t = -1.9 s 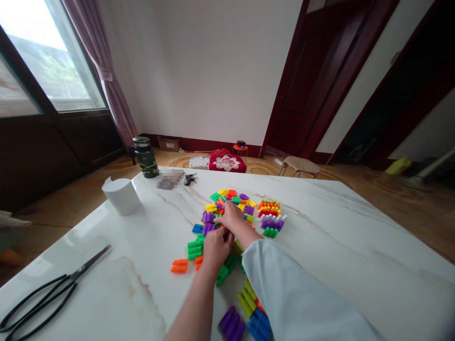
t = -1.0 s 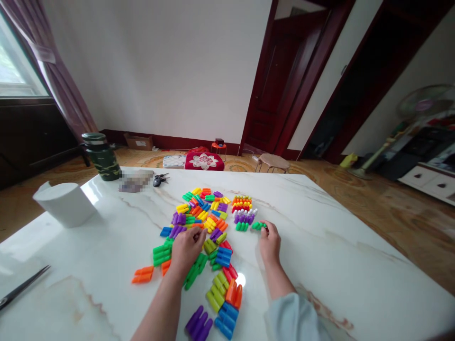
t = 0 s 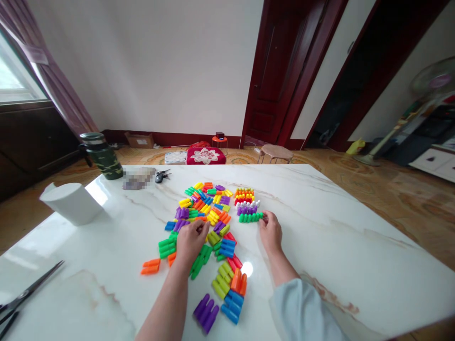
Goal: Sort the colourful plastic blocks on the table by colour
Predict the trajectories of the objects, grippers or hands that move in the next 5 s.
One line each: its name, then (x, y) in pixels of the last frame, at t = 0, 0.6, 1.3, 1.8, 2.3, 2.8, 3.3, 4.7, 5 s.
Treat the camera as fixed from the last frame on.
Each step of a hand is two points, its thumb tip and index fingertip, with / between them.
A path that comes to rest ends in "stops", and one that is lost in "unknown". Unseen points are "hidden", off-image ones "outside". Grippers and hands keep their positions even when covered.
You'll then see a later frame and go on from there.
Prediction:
blue plastic block: (227, 247) (227, 247) (227, 251) (223, 237) (219, 229) (252, 221) (244, 226) stops
left hand: (209, 223)/(203, 235) (208, 222)/(204, 234) (232, 265)/(235, 251) (220, 234)/(225, 231) (222, 235)/(218, 228) (222, 231)/(223, 225) (219, 229)/(221, 227) stops
right hand: (263, 220)/(261, 213) (267, 222)/(268, 215) (265, 221)/(265, 214) (265, 219)/(267, 213) (232, 232)/(235, 224) (256, 224)/(252, 219) (250, 226)/(246, 217) (252, 225)/(249, 222) (252, 225)/(249, 223)

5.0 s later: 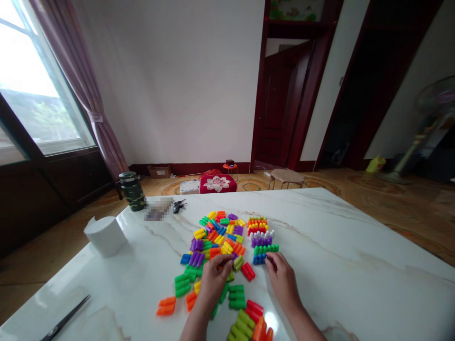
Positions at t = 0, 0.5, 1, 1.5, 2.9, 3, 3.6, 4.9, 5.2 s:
blue plastic block: outside outside outside outside (274, 256) (275, 257) (273, 258) hidden (275, 258)
right hand: (268, 258)/(265, 256) (267, 259)/(264, 256) (268, 260)/(267, 257) outside (281, 257)/(278, 251) (281, 257)/(277, 250) (281, 257)/(277, 251) (263, 255)/(260, 254) (262, 273)/(264, 280)

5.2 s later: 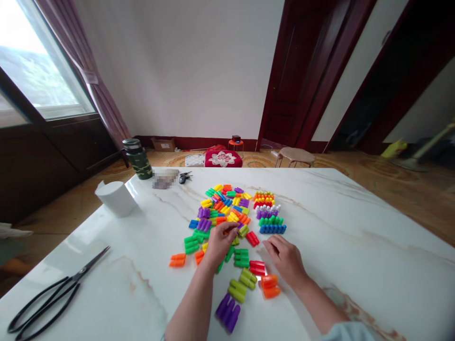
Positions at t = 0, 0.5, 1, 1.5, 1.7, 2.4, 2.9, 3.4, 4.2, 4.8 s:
green plastic block: (191, 240) (191, 240) (206, 237) (205, 235) (206, 237) (203, 234) (221, 235) (223, 239) (211, 230) (221, 241)
green plastic block: (199, 235) (199, 235) hidden hidden hidden (210, 220) (227, 228) (230, 234) (210, 219) (232, 223)
left hand: (238, 229)/(239, 227) (235, 229)/(239, 226) (202, 243)/(212, 230) (202, 244)/(215, 228) (205, 246)/(217, 230) (206, 223)/(209, 218) (226, 235)/(220, 223) (231, 236)/(223, 228) (213, 228)/(209, 220) (221, 229)/(218, 222)

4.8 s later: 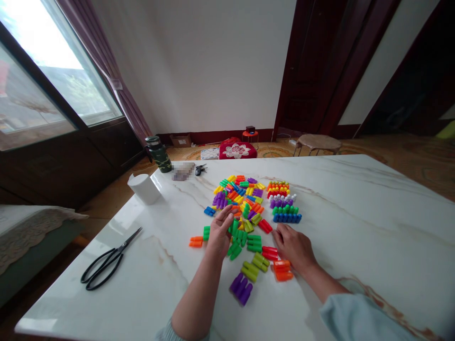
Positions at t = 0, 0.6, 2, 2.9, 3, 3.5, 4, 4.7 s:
green plastic block: (245, 211) (255, 222) stops
bunch of mixed-colour plastic blocks: (242, 197) (242, 197) (242, 197) (242, 197) (242, 197) (242, 197) (244, 199) (238, 208)
left hand: (234, 215)/(231, 209) (238, 220)/(238, 209) (222, 209)/(224, 203) (240, 190)/(248, 180) (240, 190)/(248, 181) (239, 192)/(248, 183) (240, 195)/(249, 187) (226, 229)/(245, 218)

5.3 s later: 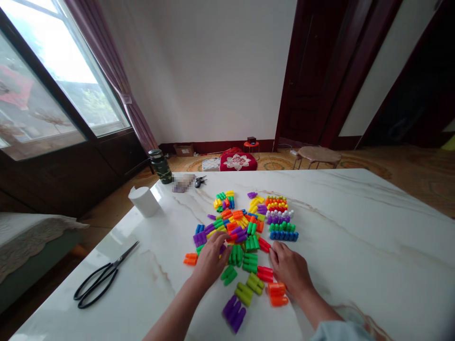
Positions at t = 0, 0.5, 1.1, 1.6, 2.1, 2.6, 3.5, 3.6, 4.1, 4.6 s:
small red plastic block: hidden hidden hidden (229, 229) (252, 235) (276, 241) stops
red plastic block: (264, 245) (264, 245) (264, 245) (264, 245) (264, 245) (264, 245) (265, 243) (263, 244) (245, 251) (296, 248)
left hand: (230, 247)/(234, 238) (226, 235)/(230, 231) (223, 245)/(227, 235) (224, 241)/(223, 229) (235, 245)/(237, 246) (235, 244)/(236, 248) (236, 246)/(237, 245) (238, 248)/(239, 242) (241, 255)/(243, 254) (241, 252)/(242, 254)
right hand: (274, 249)/(273, 253) (274, 249)/(273, 252) (258, 241)/(251, 241) (232, 231)/(228, 229) unknown

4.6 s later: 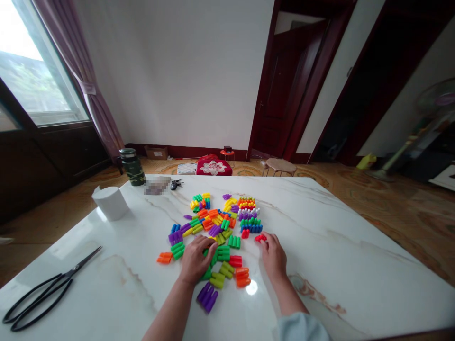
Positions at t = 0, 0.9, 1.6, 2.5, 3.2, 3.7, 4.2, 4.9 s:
red plastic block: (235, 261) (235, 261) (235, 261) (240, 254) (259, 237) stops
left hand: (216, 244)/(217, 246) (214, 243)/(216, 246) (214, 241)/(215, 246) (237, 257)/(243, 251) (217, 259)/(216, 241) (214, 262)/(212, 241) (214, 261)/(213, 240) (207, 257)/(208, 240)
right hand: (266, 240)/(261, 234) (257, 236)/(255, 231) (265, 241)/(263, 242) (261, 241)/(259, 242) (258, 239)/(256, 236) (267, 235)/(265, 232) (264, 235)/(265, 231) (222, 277)/(222, 261)

